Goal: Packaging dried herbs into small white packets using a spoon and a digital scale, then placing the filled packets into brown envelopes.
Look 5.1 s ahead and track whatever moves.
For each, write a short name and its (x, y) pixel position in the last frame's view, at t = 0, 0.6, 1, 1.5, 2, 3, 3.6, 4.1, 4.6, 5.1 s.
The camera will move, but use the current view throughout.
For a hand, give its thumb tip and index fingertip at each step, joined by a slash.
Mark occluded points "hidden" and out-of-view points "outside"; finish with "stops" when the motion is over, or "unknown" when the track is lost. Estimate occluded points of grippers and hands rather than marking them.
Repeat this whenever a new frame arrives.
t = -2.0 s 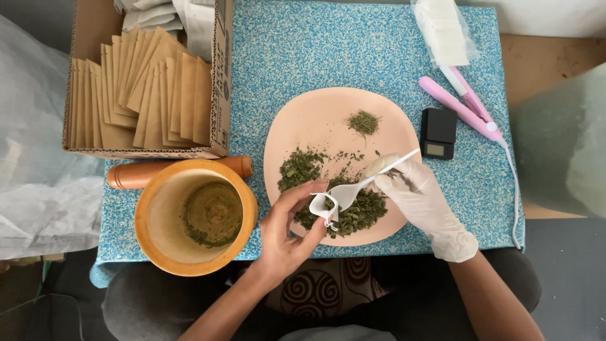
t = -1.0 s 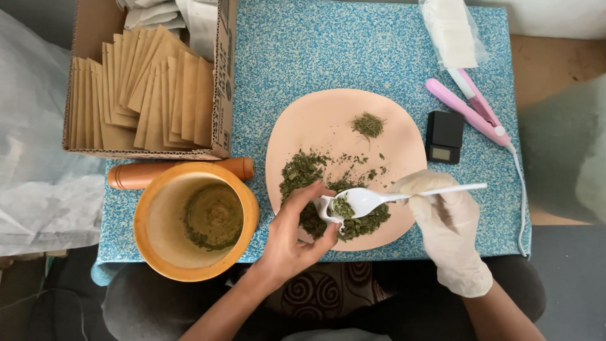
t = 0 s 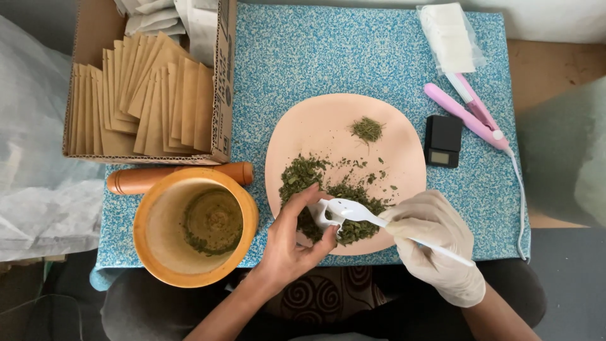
white plastic spoon: (386, 224) (383, 227) (387, 224) (409, 166) (386, 163) (371, 177) (360, 182) (364, 179) (389, 186) (381, 206)
small white tea bag: (327, 214) (328, 214) (333, 214) (348, 212) (320, 233) (331, 235) (324, 223) (309, 224) (310, 218) (309, 217)
left hand: (332, 228)/(315, 187) (332, 227)/(317, 188) (322, 226)/(313, 187) (325, 219)/(333, 212) (303, 213)/(323, 193) (348, 253)/(347, 211) (341, 235)/(333, 196) (343, 231)/(321, 208) (342, 220)/(318, 200) (327, 221)/(315, 196)
right hand: (395, 230)/(387, 226) (388, 229)/(381, 227) (393, 228)/(388, 226) (426, 166)/(417, 165) (400, 170)/(392, 161) (382, 178)/(371, 172) (369, 184)/(360, 177) (377, 183)/(367, 177) (402, 181)/(396, 178) (388, 206)/(379, 201)

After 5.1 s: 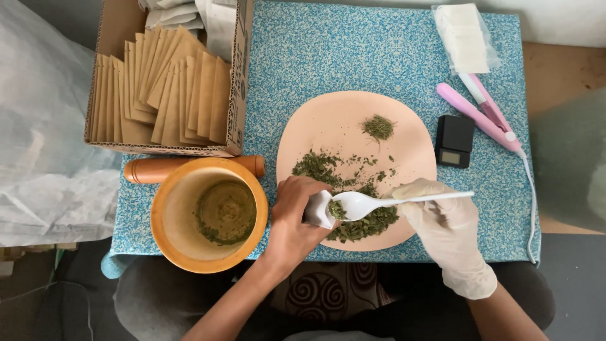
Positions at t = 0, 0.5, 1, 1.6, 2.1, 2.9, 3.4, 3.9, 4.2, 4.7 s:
white plastic spoon: (392, 202) (394, 207) (392, 212) (370, 170) (365, 181) stops
small white tea bag: (320, 209) (330, 207) (339, 203) (342, 196) (360, 198) (342, 201) (334, 205) (327, 210) (327, 217) (323, 209)
small black digital scale: (454, 141) (454, 141) (454, 141) (454, 141) (454, 141) (454, 141) (454, 141) (454, 142) (450, 153) (447, 155)
left hand: (338, 215)/(327, 189) (355, 224)/(334, 185) (319, 200)/(327, 177) (315, 196)/(322, 187) (365, 220)/(358, 193) (350, 223)/(347, 189) (342, 219)/(344, 199) (332, 215)/(340, 200) (332, 215)/(345, 208) (330, 207)/(340, 203)
right hand: (400, 202)/(391, 196) (398, 204)/(395, 201) (394, 211)/(389, 212) (387, 181)/(381, 188) (395, 207)/(387, 189) (483, 167)/(464, 150) (488, 173)/(464, 162) (479, 137)/(463, 111) (473, 143)/(451, 124) (441, 152)/(434, 130)

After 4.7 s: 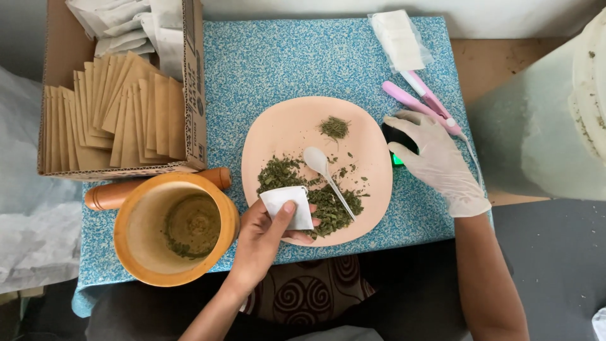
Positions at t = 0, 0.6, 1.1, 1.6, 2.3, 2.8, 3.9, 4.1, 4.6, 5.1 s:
small white tea bag: (288, 207) (287, 205) (292, 205) (314, 224) (329, 204) (420, 140) (416, 130) (413, 133) stops
left hand: (293, 204)/(304, 200) (292, 203)/(301, 195) (304, 216)/(301, 197) (317, 239)/(307, 207) (332, 230)/(323, 209) (412, 140)/(401, 140) (406, 121)/(401, 116) (402, 127)/(399, 116) (397, 122)/(393, 107) (395, 128)/(392, 121)
right hand: (391, 142)/(382, 124) (395, 173)/(392, 127) (410, 179)/(397, 168) (316, 240)/(318, 219) (332, 219)/(328, 199) (423, 147)/(430, 142) (429, 127)/(430, 122) (427, 128)/(428, 123) (436, 128)/(434, 127) (438, 124)/(436, 117)

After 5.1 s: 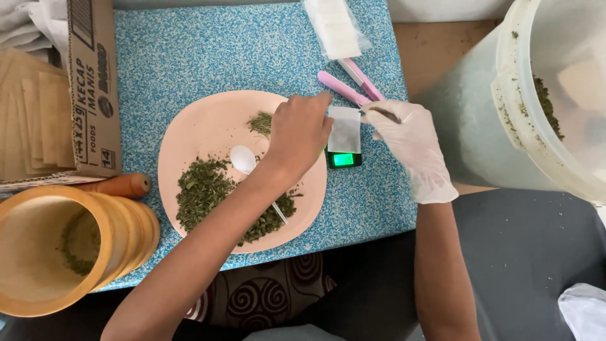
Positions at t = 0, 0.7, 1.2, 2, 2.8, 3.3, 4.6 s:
small white tea bag: (344, 130) (343, 131) (343, 131) (343, 131) (343, 131) (343, 131) (359, 129)
left hand: (327, 123)/(323, 114) (326, 125)/(325, 114) (324, 123)/(324, 105) (313, 118)/(311, 108) (314, 111)/(313, 106) (321, 115)/(319, 110) (337, 124)/(341, 130)
right hand: (367, 116)/(367, 108) (375, 116)/(366, 107) (371, 116)/(361, 106) (378, 124)/(377, 122) (376, 163)/(382, 183) (371, 151)/(381, 183) (386, 141)/(381, 129)

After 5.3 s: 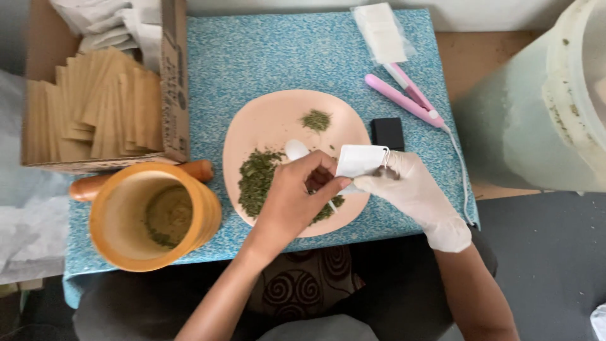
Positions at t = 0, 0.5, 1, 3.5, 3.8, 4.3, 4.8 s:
small white tea bag: (360, 164) (273, 157) outside hidden hidden hidden hidden
left hand: (346, 182)/(335, 179) (203, 190)/(193, 191) (65, 19)/(48, 42) (294, 35)/outside (374, 44)/(420, 14) (374, 61)/(407, 40) (381, 64)/(394, 49)
right hand: (355, 183)/(350, 164) (260, 180)/(254, 174) (86, 10)/outside (424, 79)/(420, 64) (401, 68)/(412, 62) (406, 61)/(407, 62) (398, 62)/(406, 62)

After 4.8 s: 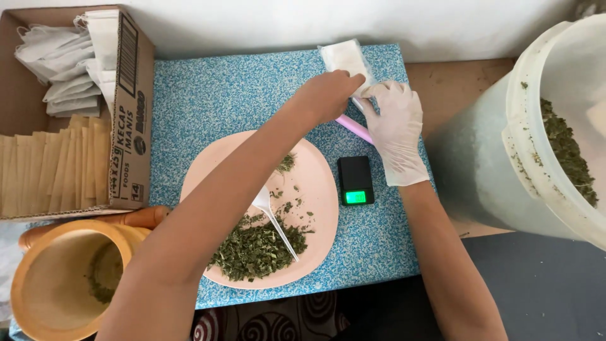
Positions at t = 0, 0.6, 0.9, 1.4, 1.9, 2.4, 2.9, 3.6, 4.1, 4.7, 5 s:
small white tea bag: hidden (368, 91) (378, 93) (350, 101) (234, 241) (227, 238) (220, 246) (210, 259) (226, 255) (208, 264) (209, 263)
left hand: (343, 100)/(356, 85) (347, 95)/(352, 88) (345, 93)/(355, 84) (342, 113)/(341, 96) (226, 249)/(225, 244) (208, 276)/(206, 264) (219, 281)/(216, 279) (221, 281)/(213, 281) (218, 280)/(215, 280) (211, 285)/(212, 283) (212, 285)/(213, 286)
right hand: (358, 99)/(365, 99) (374, 104)/(380, 99) (393, 95)/(393, 89) (382, 99)/(375, 90) (256, 244)/(262, 233) (233, 268)/(230, 247) (232, 282)/(231, 274) (230, 273)/(230, 261) (225, 274)/(221, 266) (234, 276)/(221, 283) (231, 281)/(215, 284)

